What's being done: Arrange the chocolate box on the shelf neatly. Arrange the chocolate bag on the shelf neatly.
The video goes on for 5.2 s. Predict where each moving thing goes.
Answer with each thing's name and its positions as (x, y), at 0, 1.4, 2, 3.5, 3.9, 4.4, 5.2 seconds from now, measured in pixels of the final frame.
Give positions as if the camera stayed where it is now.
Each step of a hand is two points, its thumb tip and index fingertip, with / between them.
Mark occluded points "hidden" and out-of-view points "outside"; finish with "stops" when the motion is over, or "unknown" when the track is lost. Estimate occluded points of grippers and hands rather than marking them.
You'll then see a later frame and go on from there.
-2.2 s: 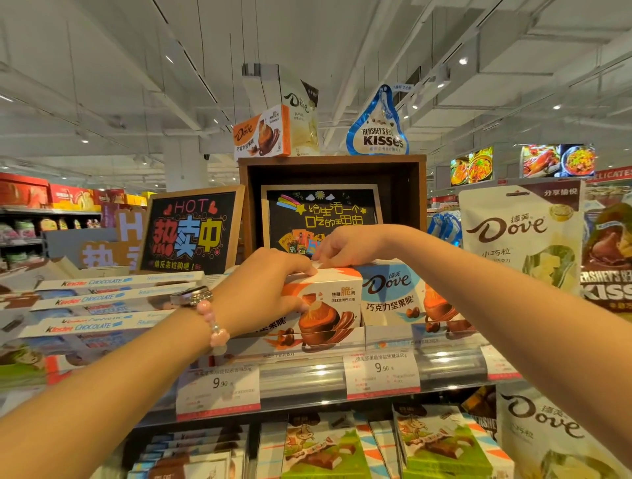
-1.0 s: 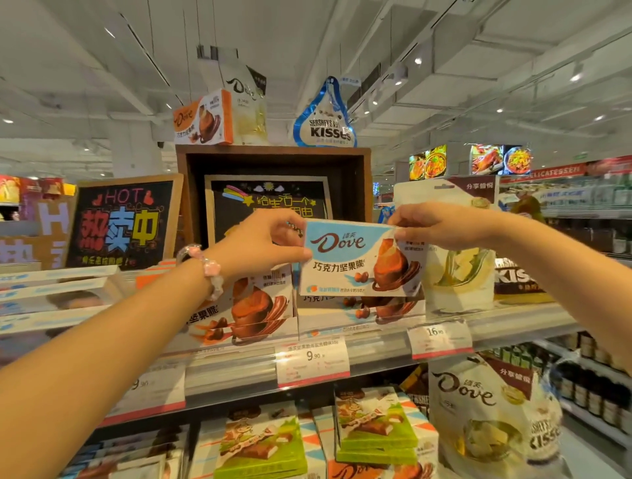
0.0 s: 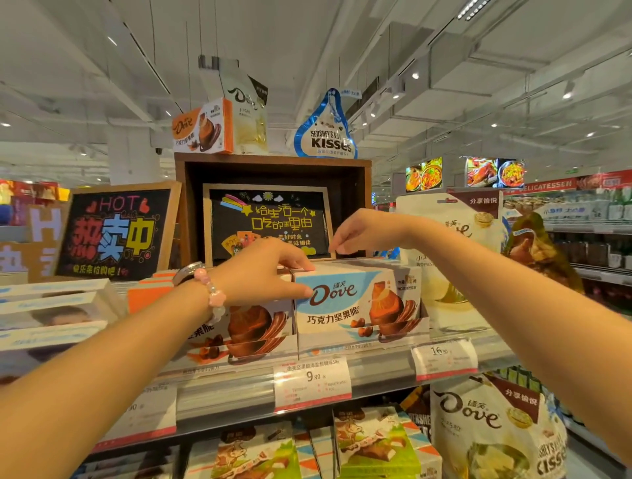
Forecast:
orange Dove chocolate box: hidden (254, 206) (231, 250) hidden hidden hidden hidden
white Dove chocolate bag: (452, 257) (452, 257) (452, 257) (452, 257) (477, 265) (465, 261) (536, 239)
brown Hershey's Kisses bag: (538, 257) (538, 257) (538, 257) (538, 257) (538, 257) (549, 271) (611, 264)
left hand: (316, 288)/(320, 269) (214, 306)/(224, 271) (214, 310)/(223, 278) (316, 259)/(305, 246) (458, 243)/(416, 215) (468, 242)/(403, 198) (517, 214)/(503, 185)
right hand: (336, 249)/(328, 253) (255, 175)/(257, 175) (215, 228)/(218, 219) (353, 257)/(345, 233) (525, 253)/(531, 228) (530, 247)/(557, 214) (589, 227)/(595, 244)

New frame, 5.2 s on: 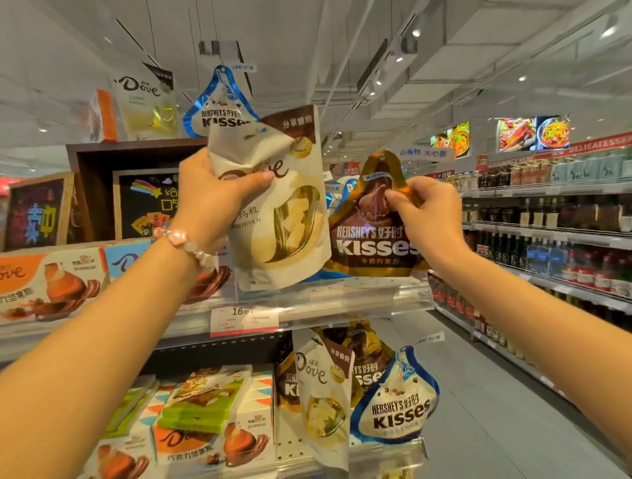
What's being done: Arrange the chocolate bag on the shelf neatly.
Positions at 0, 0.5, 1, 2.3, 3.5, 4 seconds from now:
white Dove chocolate bag: (272, 201) (247, 351) outside outside outside (236, 467)
brown Hershey's Kisses bag: (377, 222) (364, 320) (322, 396) (214, 397) (272, 396) (320, 429)
white Dove chocolate bag: (324, 395) (324, 395) hidden (345, 395) outside outside
left hand: (272, 177)/(255, 150) (249, 311)/(257, 270) (294, 478)/(288, 429) (207, 443)/(201, 444) (260, 444)/(260, 417) (248, 428)/(250, 411)
right hand: (388, 186)/(391, 203) (337, 262)/(342, 275) (321, 394)/(317, 393) (364, 370)/(353, 382) (317, 456)/(312, 465) (351, 424)/(372, 458)

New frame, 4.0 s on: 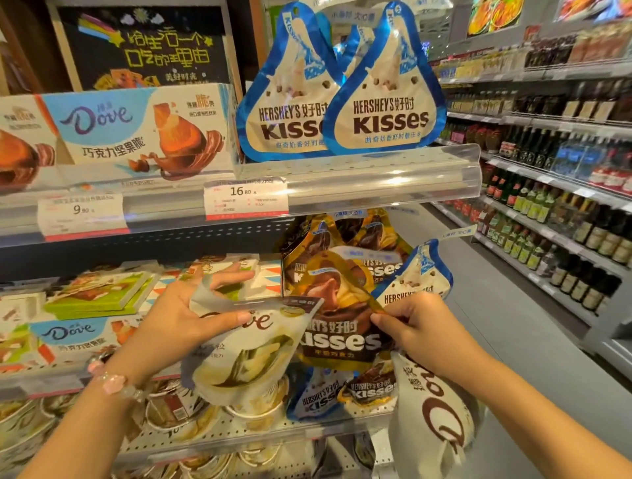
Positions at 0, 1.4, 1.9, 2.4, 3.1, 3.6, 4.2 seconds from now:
white Dove chocolate bag: (249, 346) (241, 346) (269, 322) (325, 300) (320, 297) (282, 269) (274, 259)
brown Hershey's Kisses bag: (338, 316) (309, 288) (327, 304) stops
white Dove chocolate bag: (433, 420) (370, 380) (409, 376) (459, 345) (487, 329) (505, 241) (418, 113)
blue Hershey's Kisses bag: (417, 279) (417, 279) (409, 285) (411, 290) (414, 275) (406, 170) (323, 62)
left hand: (260, 313)/(260, 297) (246, 311)/(250, 280) (277, 291)/(279, 269) (333, 272)/(327, 248) (332, 265)/(326, 246) (298, 237)/(309, 212) (291, 216)/(282, 166)
right hand: (368, 311)/(387, 341) (325, 300)/(341, 297) (380, 289)/(400, 278) (426, 272)/(447, 242) (432, 257)/(462, 271) (440, 144)/(482, 168) (354, 28)/(394, 34)

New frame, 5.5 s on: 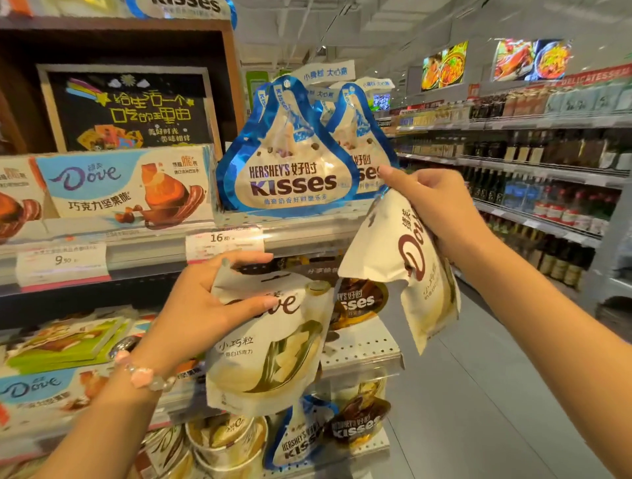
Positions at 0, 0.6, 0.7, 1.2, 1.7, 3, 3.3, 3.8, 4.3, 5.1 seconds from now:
white Dove chocolate bag: (272, 341) (303, 398) (313, 402) (304, 399) (273, 415) (246, 401) (240, 400) (237, 406) (258, 427) (252, 451)
white Dove chocolate bag: (407, 262) (368, 326) (357, 334) (316, 337) (329, 367) (300, 348) (297, 347) (294, 351) (318, 378) (360, 429)
brown Hershey's Kisses bag: (357, 417) (357, 417) (357, 417) (357, 417) (357, 417) (370, 356) (362, 322) (352, 321) (358, 319) (358, 319)
left hand: (277, 302)/(276, 259) (307, 368)/(307, 314) (312, 366)/(308, 305) (295, 368)/(285, 347) (262, 388)/(268, 385) (236, 371)/(228, 358) (230, 369)/(229, 359) (227, 378)/(226, 364) (253, 390)/(250, 381) (254, 430)/(253, 426)
right hand: (378, 162)/(396, 196) (405, 260)/(396, 270) (394, 272)/(384, 281) (356, 332)/(353, 333) (386, 420)/(387, 414) (386, 328)/(382, 330) (380, 300)/(376, 303) (366, 306)/(365, 293) (345, 375)/(341, 356) (382, 422)/(374, 421)

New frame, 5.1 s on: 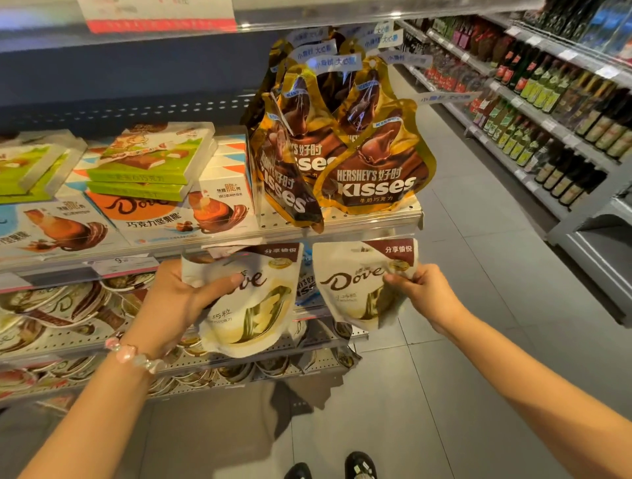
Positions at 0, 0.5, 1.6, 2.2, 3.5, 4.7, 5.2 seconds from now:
white Dove chocolate bag: (245, 298) (249, 305) (238, 303) (218, 317) (298, 284) (295, 272) (295, 272)
white Dove chocolate bag: (363, 282) (377, 264) (370, 260) stops
blue Hershey's Kisses bag: (307, 281) (307, 281) (307, 281) (293, 277) (368, 314) (352, 260) (357, 45)
left hand: (246, 279)/(244, 275) (255, 295)/(243, 283) (231, 292)/(230, 282) (210, 307)/(208, 301) (296, 279)/(282, 301) (277, 281)/(262, 268) (234, 67)/outside
right hand: (387, 276)/(378, 275) (392, 264)/(388, 262) (368, 308)/(373, 303) (305, 267)/(310, 258) (380, 299)/(388, 303) (363, 231)/(371, 236) outside/(397, 18)

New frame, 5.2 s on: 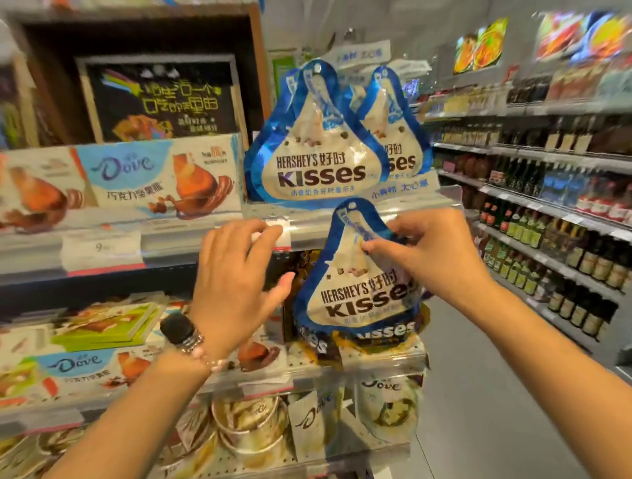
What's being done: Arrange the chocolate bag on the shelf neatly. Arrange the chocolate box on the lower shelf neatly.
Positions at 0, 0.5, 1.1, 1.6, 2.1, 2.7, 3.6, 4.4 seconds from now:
blue Hershey's Kisses bag: (357, 275) (385, 141) (387, 133) (395, 146) (391, 144) (400, 147) stops
stack of green chocolate boxes: (107, 324) (107, 324) (107, 324) (107, 324) (107, 324) (107, 324) (158, 315) (150, 310)
left hand: (290, 270)/(274, 226) (274, 248)/(287, 206) (275, 254)/(290, 200) (273, 253)/(286, 199) (275, 251)/(289, 200) (152, 330)/(150, 302) (137, 317)/(118, 310) (125, 305)/(105, 310)
right hand: (363, 241)/(378, 252) (396, 87)/(405, 94) (406, 86)/(408, 93) (413, 105)/(414, 107) (406, 127)/(434, 83) (234, 278)/(230, 264) (203, 313)/(253, 297) (211, 302)/(214, 315)

